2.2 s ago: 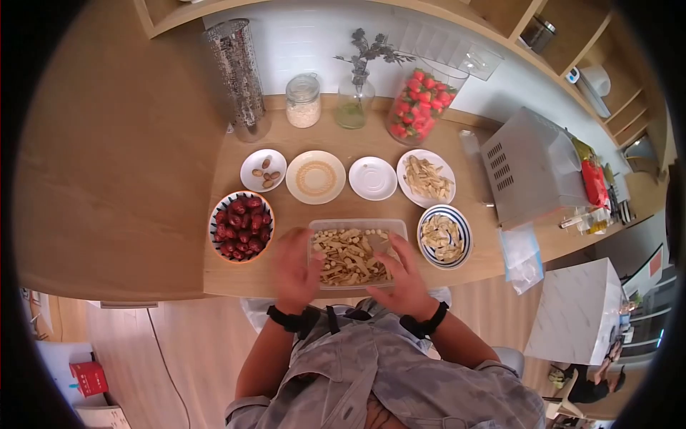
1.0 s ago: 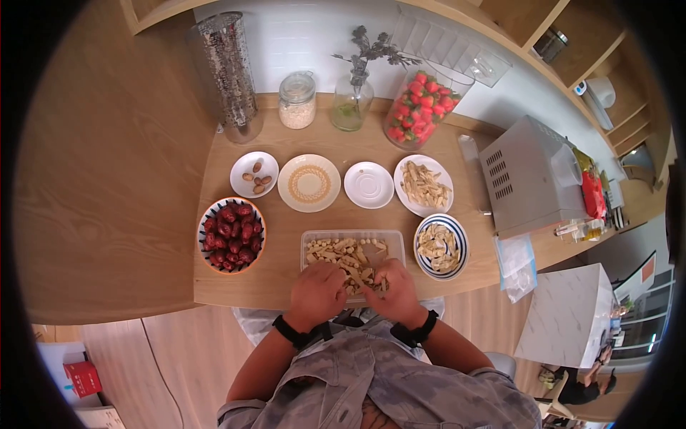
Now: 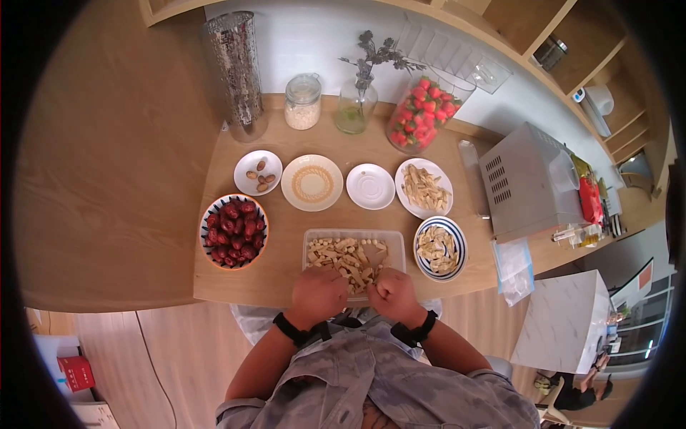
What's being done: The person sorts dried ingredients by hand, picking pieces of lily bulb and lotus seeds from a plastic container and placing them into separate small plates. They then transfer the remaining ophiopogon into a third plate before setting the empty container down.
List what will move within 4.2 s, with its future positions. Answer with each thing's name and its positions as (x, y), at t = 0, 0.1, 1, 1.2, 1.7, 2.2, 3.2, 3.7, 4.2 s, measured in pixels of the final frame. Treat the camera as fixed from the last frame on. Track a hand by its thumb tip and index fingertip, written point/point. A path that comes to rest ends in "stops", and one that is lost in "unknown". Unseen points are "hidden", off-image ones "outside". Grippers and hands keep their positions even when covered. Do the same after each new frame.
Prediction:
pale dried slice: hidden hidden hidden hidden hidden (358, 277) (444, 248) hidden hidden
left hand: (341, 290)/(339, 290) (343, 290)/(337, 294) (342, 289)/(337, 293) (341, 289)/(337, 293) (336, 288)/(331, 293) (295, 273)/(291, 280) stops
right hand: (370, 292)/(380, 290) (371, 291)/(386, 294) (370, 290)/(382, 293) (370, 290)/(382, 294) (357, 284)/(357, 266) (359, 281)/(358, 272) (447, 251)/(448, 246) (370, 271)/(369, 261) (365, 267)/(365, 264)

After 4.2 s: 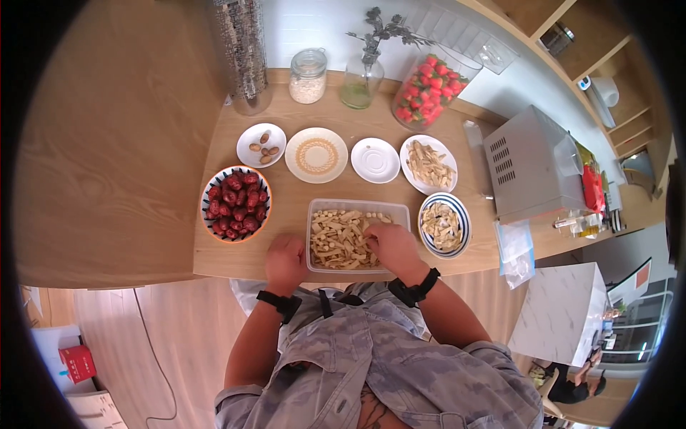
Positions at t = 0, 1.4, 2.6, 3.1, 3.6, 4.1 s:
pale dried slice: hidden hidden hidden (383, 246) (457, 220) hidden
right hand: (370, 240)/(370, 237) (375, 256)/(376, 244) (373, 247)/(375, 246) (385, 247)/(387, 243) (457, 225)/(460, 219) (376, 266)/(375, 261)

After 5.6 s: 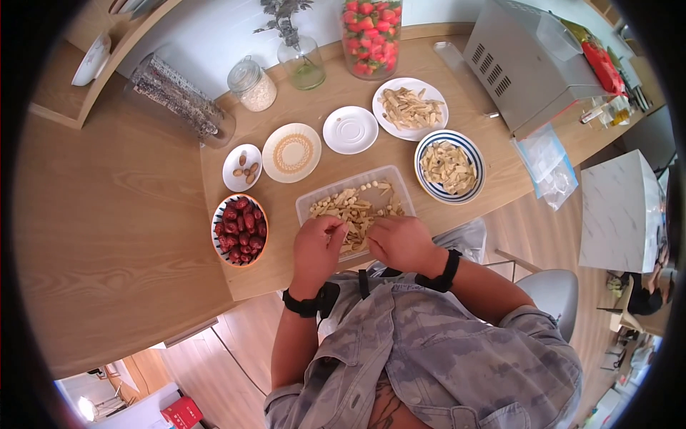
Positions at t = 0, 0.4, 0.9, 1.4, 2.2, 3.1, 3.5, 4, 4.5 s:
pale dried slice: hidden (359, 226) (360, 225) (363, 225) (359, 224) (449, 157) hidden hidden hidden
left hand: (345, 226)/(341, 225) (353, 223)/(351, 222) (344, 251)/(346, 241) (347, 243)/(345, 240) (348, 231)/(352, 226) (299, 234)/(292, 222) (312, 234)/(301, 221) stops
right hand: (373, 242)/(376, 239) (361, 238)/(359, 225) (363, 235)/(365, 227) (365, 235)/(367, 227) (361, 234)/(362, 223) (451, 158)/(455, 152) (358, 212)/(345, 202) (361, 208)/(357, 199) (357, 203)/(360, 200)

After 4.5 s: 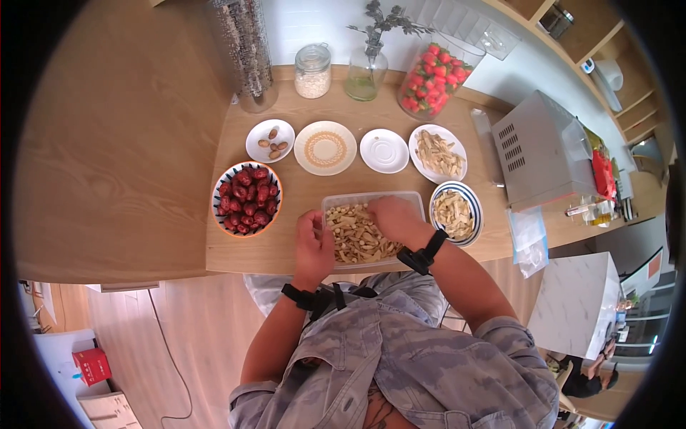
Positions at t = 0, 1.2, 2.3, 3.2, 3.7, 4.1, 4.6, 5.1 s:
bunch of pale dried slices: hidden hidden hidden (403, 226) (383, 225) (403, 217) hidden hidden
left hand: (326, 229)/(320, 213) (327, 227)/(319, 212) (333, 227)/(331, 212) (357, 230)/(356, 230) (374, 229)/(374, 222) (369, 219)/(370, 206) (365, 239)/(364, 233) (363, 231)/(362, 232)
right hand: (374, 216)/(376, 215) (359, 230)/(358, 226) (374, 242)/(374, 236) (408, 215)/(398, 216) (393, 204)/(374, 211) (408, 199)/(397, 206) (391, 221)/(390, 217) (390, 224)/(389, 225)

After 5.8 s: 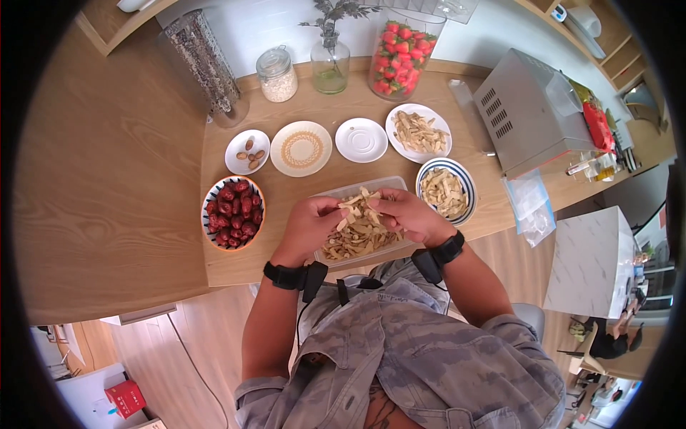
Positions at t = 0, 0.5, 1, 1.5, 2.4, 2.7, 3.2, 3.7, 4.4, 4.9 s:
bunch of pale dried slices: (359, 206) (360, 214) (368, 219) (374, 213) (453, 189) (448, 190) hidden hidden hidden hidden
left hand: (346, 212)/(346, 210) (351, 216)/(354, 214) (362, 218)/(358, 209) (354, 209)/(359, 198) (333, 219)/(331, 217) (334, 220)/(332, 218) stops
right hand: (371, 199)/(373, 208) (370, 202)/(364, 207) (366, 204)/(348, 210) (377, 189)/(358, 203) (463, 171)/(456, 175) (470, 172)/(463, 177) (439, 186)/(437, 183) (379, 232)/(372, 222) (372, 229)/(367, 223) (365, 224)/(364, 215)

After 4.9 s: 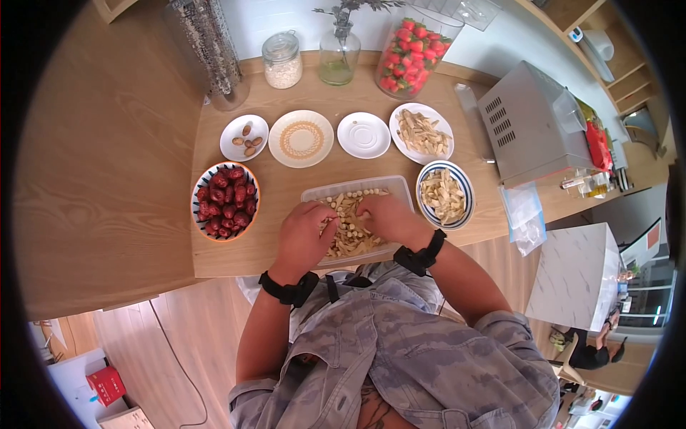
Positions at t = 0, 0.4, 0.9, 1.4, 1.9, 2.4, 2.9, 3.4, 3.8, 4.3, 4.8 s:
bunch of pale dried slices: hidden hidden hidden (363, 215) (433, 189) (446, 192) hidden hidden hidden hidden hidden
right hand: (363, 222)/(362, 213) (360, 232)/(361, 223) (362, 231)/(359, 220) (364, 225)/(363, 212) (431, 193)/(430, 183) (462, 187)/(461, 182) (468, 183)/(468, 179) (376, 241)/(378, 232) (355, 243)/(362, 229) (356, 227)/(361, 215) (358, 225)/(358, 214)

